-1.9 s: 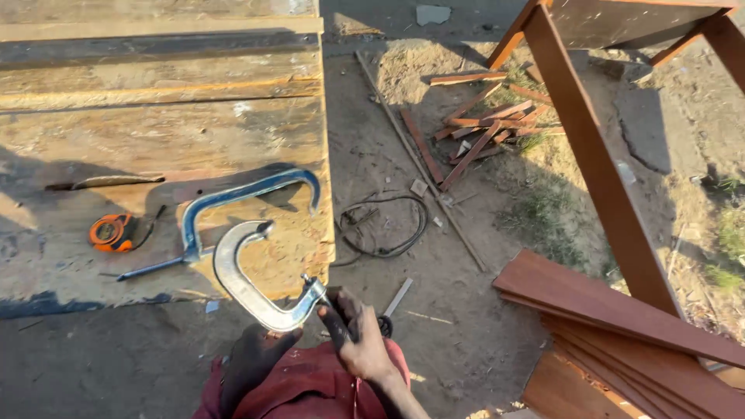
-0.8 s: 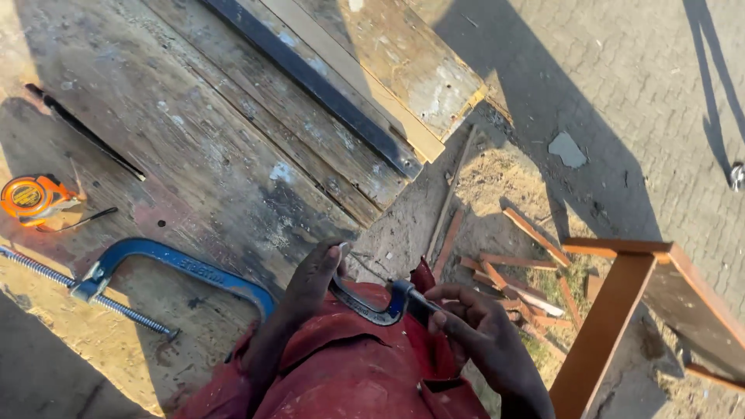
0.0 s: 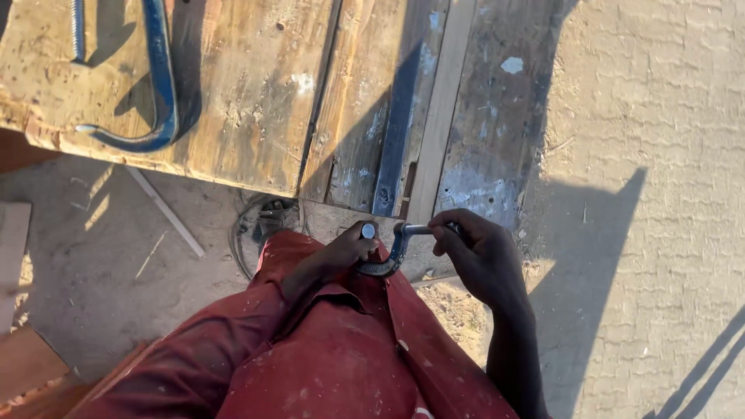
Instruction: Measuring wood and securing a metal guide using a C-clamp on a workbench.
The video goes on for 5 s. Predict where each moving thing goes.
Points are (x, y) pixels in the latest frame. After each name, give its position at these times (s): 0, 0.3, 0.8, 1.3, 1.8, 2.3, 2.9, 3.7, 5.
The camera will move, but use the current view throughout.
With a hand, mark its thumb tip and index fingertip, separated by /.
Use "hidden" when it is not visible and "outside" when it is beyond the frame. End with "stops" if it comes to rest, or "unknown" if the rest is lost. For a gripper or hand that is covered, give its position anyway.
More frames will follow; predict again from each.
small blue and silver C-clamp: (391, 258) (390, 241) (388, 228) (387, 224) (394, 227) (396, 227) (392, 230) (393, 225) (393, 224)
left hand: (376, 241)/(379, 234) (385, 223)/(383, 219) (389, 217)/(381, 202) (395, 213)/(378, 196) (392, 210)/(375, 194) (399, 212)/(380, 196) (396, 208)/(380, 197) (402, 212)/(384, 192) (401, 210)/(381, 188)
right hand: (436, 229)/(431, 227) (410, 215)/(404, 210) (404, 205)/(397, 201) (398, 216)/(391, 206) (413, 216)/(413, 198) (418, 211)/(411, 195) (412, 218)/(402, 209) (398, 206)/(414, 210) (400, 212)/(405, 200)

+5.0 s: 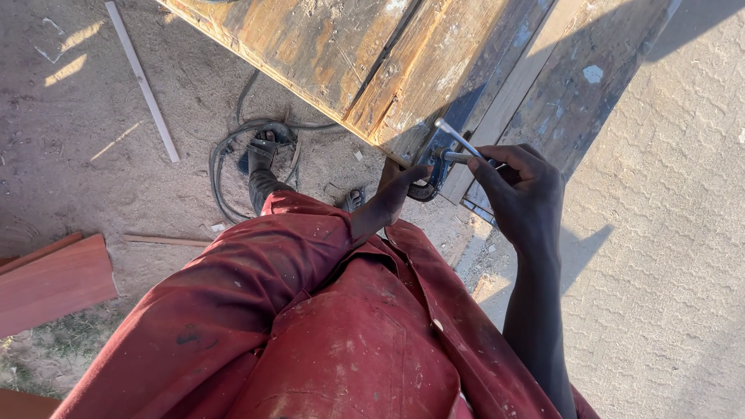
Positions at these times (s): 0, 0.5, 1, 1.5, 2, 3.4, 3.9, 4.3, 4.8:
small blue and silver C-clamp: (435, 177) (435, 177) (433, 177) (434, 178) (435, 180) (434, 193) (427, 193) (434, 185) (429, 183)
left hand: (439, 169)/(421, 142) (437, 169)/(421, 140) (437, 169)/(423, 141) (438, 172)/(425, 146) (438, 169)/(423, 141) (441, 167)/(433, 162) (421, 168)/(418, 143) (425, 156)/(418, 131) (420, 163)/(409, 139)
right hand: (472, 159)/(480, 149) (478, 170)/(480, 150) (471, 162)/(477, 143) (494, 166)/(469, 174) (475, 171)/(472, 154) (442, 190)/(467, 172) (447, 154)/(452, 134) (447, 134)/(407, 121) (531, 93)/(518, 116)

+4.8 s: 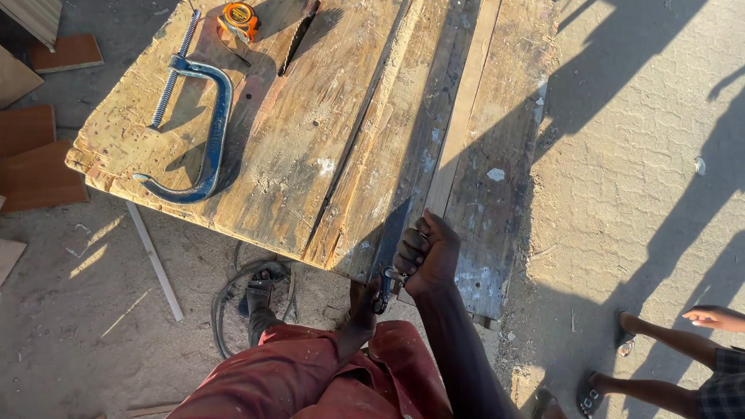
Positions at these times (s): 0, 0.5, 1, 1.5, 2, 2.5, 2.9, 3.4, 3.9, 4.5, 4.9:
small blue and silver C-clamp: (384, 291) (387, 286) (388, 287) (387, 288) (385, 295) (386, 295) (387, 289) (386, 287) (391, 294) (394, 302) (375, 299)
left hand: (379, 274)/(368, 256) (383, 289)/(361, 282) (394, 324)/(405, 261) (387, 312)/(401, 264) (391, 322)/(402, 271) (394, 318)/(400, 274) (397, 286)/(407, 272) (398, 318)/(402, 261) (386, 327)/(399, 284) (378, 307)/(395, 275) (316, 321)/(348, 276)
right hand: (425, 211)/(422, 228) (404, 262)/(408, 256) (399, 298)/(409, 267) (397, 294)/(409, 272) (394, 286)/(392, 271) (381, 297)/(381, 300) (385, 272)/(388, 263) (397, 259)/(405, 253) (395, 252)/(382, 244) (413, 267)/(427, 278) (373, 297)/(390, 313)

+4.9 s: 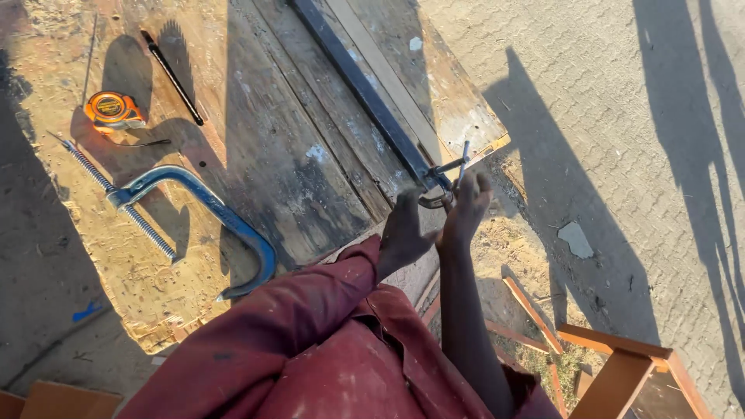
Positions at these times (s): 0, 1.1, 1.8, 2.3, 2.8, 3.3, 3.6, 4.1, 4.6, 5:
orange tape measure: (113, 111) (113, 111) (113, 111) (113, 111) (115, 113) outside (2, 21) outside outside (8, 89)
long dark metal guide bar: (355, 84) (355, 84) (355, 84) (355, 84) (355, 84) (355, 84) (355, 84) (355, 84) (322, 32) (323, 49)
left hand: (437, 231)/(428, 186) (67, 392)/(88, 359) outside outside outside outside/(4, 4) outside/(14, 12) outside outside outside
right hand: (470, 172)/(477, 176) (110, 368)/(119, 351) outside (35, 129)/(43, 128) (57, 56)/(107, 88) outside outside outside (9, 40)/outside (39, 52)/(27, 56)

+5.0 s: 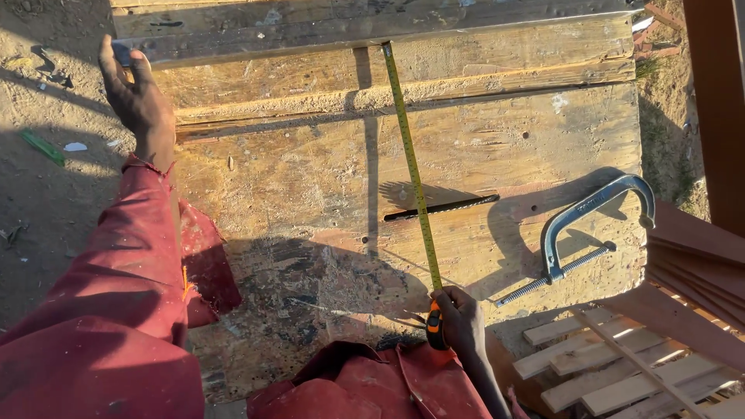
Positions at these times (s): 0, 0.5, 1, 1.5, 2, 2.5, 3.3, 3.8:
orange tape measure: (436, 325) (421, 288) (425, 287) (426, 286) (426, 287) (426, 287) (444, 281) (502, 273)
long dark metal guide bar: (378, 27) (372, 26) (373, 25) (374, 27) (374, 27) (372, 27) (368, 28) (355, 30)
right hand: (438, 293)/(432, 304) (429, 254)/(427, 265) (433, 253)/(432, 264) (434, 253)/(432, 263) (435, 252)/(433, 264) (434, 252)/(433, 264) (453, 247)/(452, 260) (506, 238)/(503, 247)

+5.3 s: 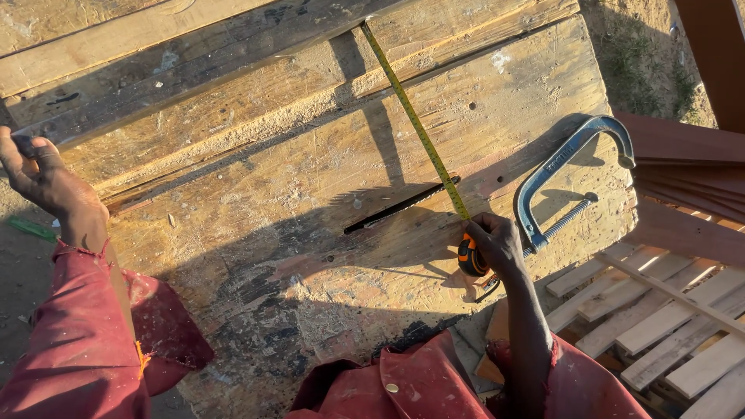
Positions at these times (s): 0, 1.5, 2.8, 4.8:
large blue C-clamp: (555, 163) (555, 163) hidden (215, 339)
orange tape measure: (473, 255) (389, 321) stops
long dark metal guide bar: (274, 49) (291, 35) stops
left hand: (35, 141)/(3, 128) (282, 347)/(275, 324) outside outside/(42, 219)
right hand: (466, 226)/(467, 233) (544, 310)/(550, 297) unknown

